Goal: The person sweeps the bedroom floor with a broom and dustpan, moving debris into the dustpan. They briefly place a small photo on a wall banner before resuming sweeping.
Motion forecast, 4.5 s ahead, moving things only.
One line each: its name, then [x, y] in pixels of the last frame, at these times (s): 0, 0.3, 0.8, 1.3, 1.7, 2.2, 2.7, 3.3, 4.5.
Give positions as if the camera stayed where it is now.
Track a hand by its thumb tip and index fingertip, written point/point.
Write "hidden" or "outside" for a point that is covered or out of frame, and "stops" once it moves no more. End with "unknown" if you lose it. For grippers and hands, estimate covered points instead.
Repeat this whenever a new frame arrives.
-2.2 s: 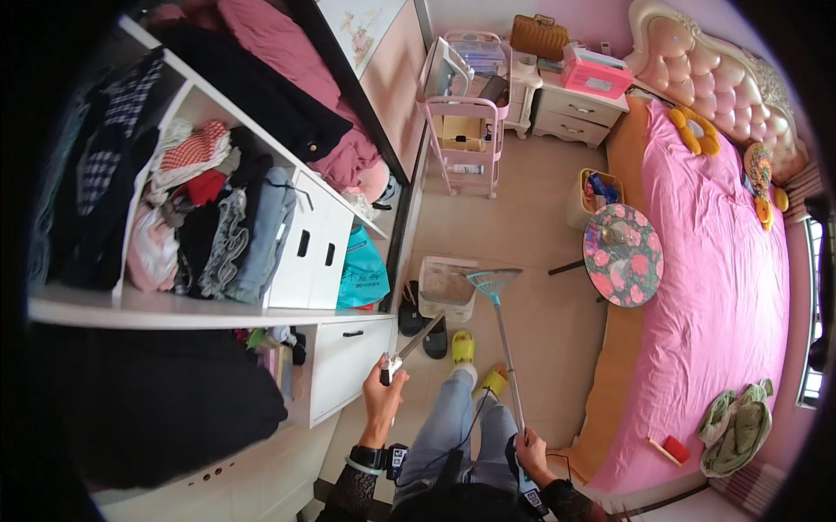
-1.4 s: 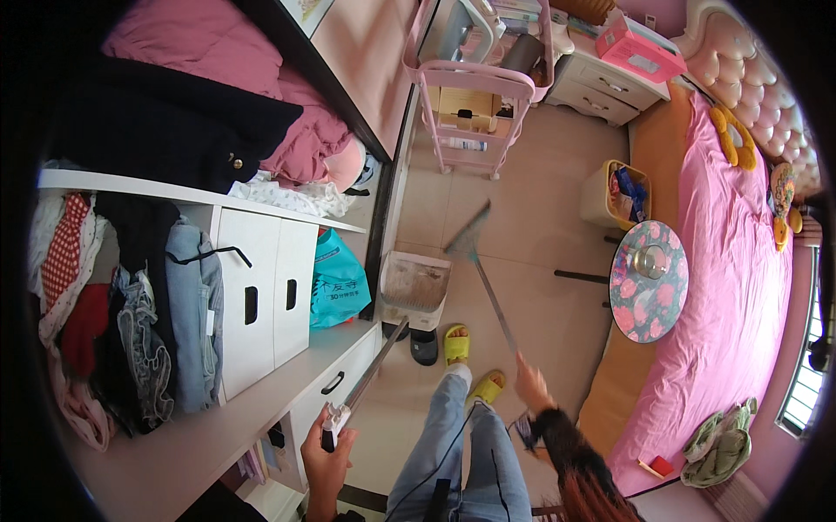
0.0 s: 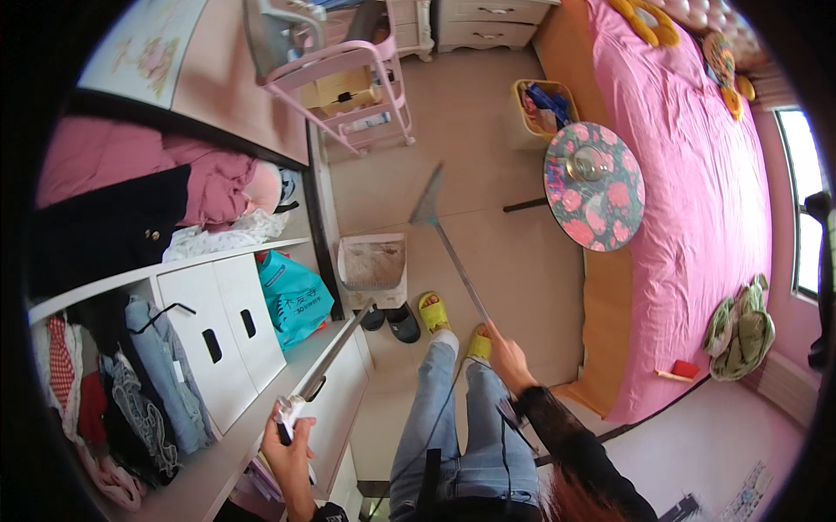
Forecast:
teal rubber broom with metal handle: [451, 252] [463, 268] [509, 372] [491, 193] [469, 72] [477, 164] [487, 186] [499, 332] [474, 231]
white long-handled dustpan: [372, 271] [396, 247] [421, 243] [395, 170] [384, 130] [387, 132] [397, 148] [401, 185] [398, 177]
left hand: [302, 420]/[285, 402] [307, 367]/[297, 351] [321, 292]/[319, 289] [289, 226]/[288, 224] [300, 208]/[297, 206] [292, 212]/[291, 207] [290, 209]/[291, 204] [280, 202]/[278, 197] [279, 204]/[276, 195]
right hand: [497, 349]/[492, 319] [495, 359]/[494, 335] [510, 468]/[514, 451] [527, 305]/[527, 280] [483, 126]/[485, 115] [481, 266]/[486, 245] [473, 282]/[482, 261] [489, 423]/[495, 407] [474, 334]/[478, 312]

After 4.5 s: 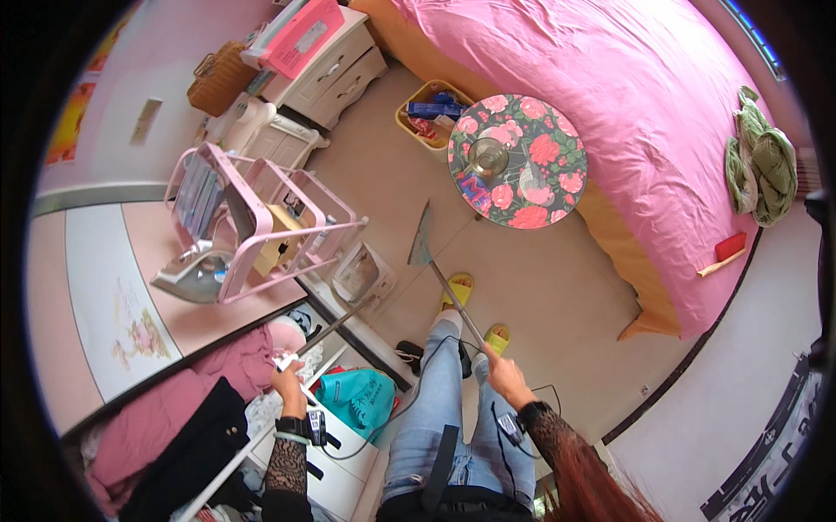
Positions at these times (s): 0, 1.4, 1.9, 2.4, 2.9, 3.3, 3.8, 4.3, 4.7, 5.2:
teal rubber broom with metal handle: [443, 283] [566, 292] [584, 389] [638, 322] [620, 245] [577, 199] [583, 203] [592, 221] hidden hidden
white long-handled dustpan: [363, 278] [373, 280] [397, 267] [436, 308] [458, 338] [456, 330] [462, 312] stops
round floral side table: [517, 161] [517, 161] [517, 161] [517, 161] [517, 161] [517, 161] [517, 161] [481, 180] [428, 225] [390, 276]
left hand: [295, 362]/[290, 356] [287, 351]/[290, 357] [312, 379]/[312, 377] [419, 436]/[415, 435] [467, 455]/[455, 453] [476, 457]/[447, 460] [457, 224]/[446, 226] [427, 219]/[433, 217] [383, 271]/[390, 267] [351, 332]/[355, 331]
right hand: [492, 365]/[486, 344] [561, 377]/[567, 363] [566, 438]/[570, 427] [650, 333]/[652, 339] [614, 239]/[614, 234] [570, 196]/[570, 193] [573, 179]/[573, 180] [594, 198]/[598, 199] [608, 213]/[606, 216] [559, 230]/[558, 233]

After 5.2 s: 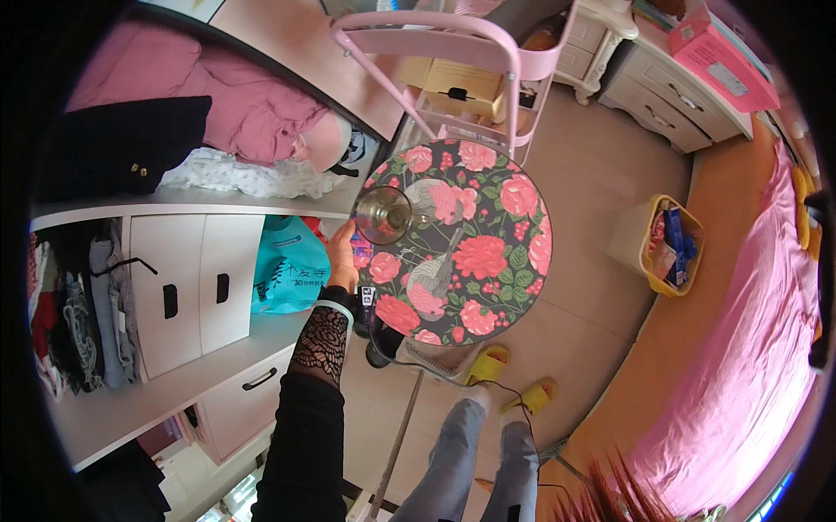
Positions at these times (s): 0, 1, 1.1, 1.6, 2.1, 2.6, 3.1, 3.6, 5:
teal rubber broom with metal handle: hidden hidden hidden [545, 447] [566, 450] [633, 368] [666, 326] [664, 274] [633, 306]
round floral side table: [452, 241] [380, 226] stops
yellow waste bin: [661, 244] [661, 244] [661, 244] [661, 244] [661, 244] [661, 244] [675, 207] [649, 142] [636, 132]
left hand: [351, 220]/[354, 219] [397, 185]/[389, 172] [394, 159]/[383, 145] [391, 149]/[387, 152] [506, 314]/[506, 313] [536, 392]/[536, 390] [554, 423]/[554, 420] [533, 414]/[531, 410] [318, 521]/[313, 513]
right hand: [580, 431]/[576, 428] [558, 425]/[554, 417] [558, 428]/[554, 419] [553, 457]/[549, 444] outside [589, 470]/[609, 446] [630, 417]/[645, 387] [627, 340]/[645, 317] [589, 366]/[606, 349]

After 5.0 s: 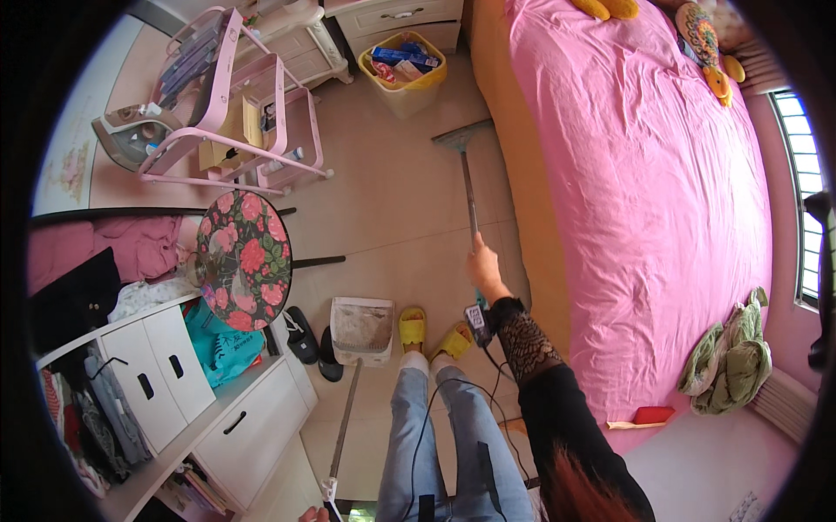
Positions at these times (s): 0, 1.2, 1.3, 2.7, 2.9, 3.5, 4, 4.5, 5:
teal rubber broom with metal handle: [468, 183] [466, 302] [464, 309] [479, 256] [482, 272] [486, 342] [456, 439] [426, 420] [398, 468]
white long-handled dustpan: [362, 330] [397, 258] [397, 256] [393, 267] [397, 270] [399, 284] [399, 298] [402, 297] [431, 273]
left hand: [319, 505]/[322, 506] [271, 380]/[269, 376] [272, 376]/[270, 371] [264, 350]/[265, 352] [259, 340]/[258, 344] [265, 338]/[261, 340] [281, 328]/[277, 330] [281, 318]/[277, 317] [288, 284]/[281, 285]
right hand: [471, 254]/[479, 232] [424, 396]/[444, 373] [421, 405]/[440, 383] [445, 324]/[459, 305] [443, 336]/[456, 319] [433, 400]/[449, 384] [384, 469]/[402, 466] [343, 467]/[361, 462] [330, 497]/[346, 493]

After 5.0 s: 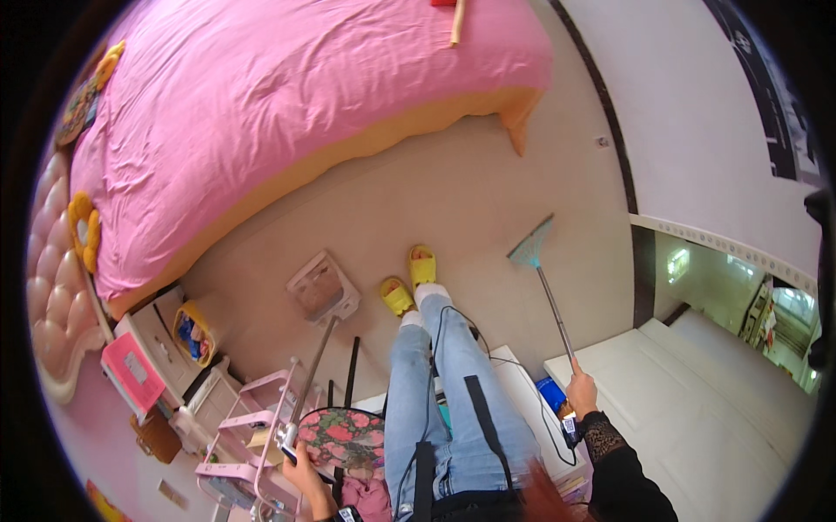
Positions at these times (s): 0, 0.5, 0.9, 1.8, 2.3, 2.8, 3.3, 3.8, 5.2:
teal rubber broom with metal handle: [549, 295] [493, 242] [479, 213] [471, 209] [494, 224] [503, 262] [530, 289] [527, 195] [611, 194]
white long-handled dustpan: [323, 290] [296, 278] [289, 262] [289, 262] [293, 294] [312, 294] [338, 270] [423, 211] [484, 153]
left hand: [297, 443]/[302, 446] [262, 409]/[249, 406] [216, 251]/[213, 250] [226, 232]/[227, 236] [269, 414]/[265, 419] [290, 413]/[284, 414] [296, 389]/[289, 385] [350, 327]/[342, 323] [521, 169]/[523, 161]
right hand: [572, 379]/[572, 359] [549, 323]/[545, 301] [533, 287]/[528, 268] [515, 276]/[515, 263] [526, 273]/[523, 259] [522, 313]/[518, 307] [530, 350]/[534, 329] [544, 269]/[542, 251] [616, 262]/[616, 249]

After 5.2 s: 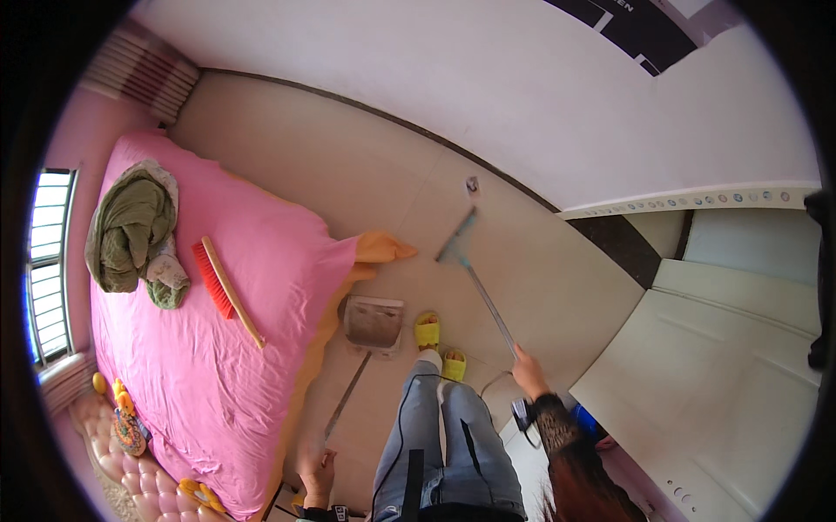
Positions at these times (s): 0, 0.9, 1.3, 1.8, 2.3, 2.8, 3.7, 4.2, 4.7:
teal rubber broom with metal handle: [481, 290] [459, 227] [464, 234] [450, 254] [436, 241] [418, 250] [469, 297] [434, 312] [339, 259]
small portrait photo: [472, 187] [472, 187] [472, 187] [472, 187] [472, 187] [506, 251] [532, 318] [536, 362] [544, 334]
left hand: [334, 453]/[330, 453] [341, 441]/[338, 438] [340, 442]/[334, 438] [409, 373]/[406, 372] [451, 345]/[448, 350] [465, 358]/[461, 360] [477, 349]/[479, 353] [498, 398]/[494, 406] [511, 413]/[500, 413]
right hand: [517, 362]/[515, 342] [483, 283]/[481, 270] [486, 299]/[484, 280] [442, 317]/[451, 298] [506, 269]/[511, 267] [505, 260]/[517, 248] [539, 328]/[523, 254] [583, 373]/[583, 282] [609, 359]/[605, 323]

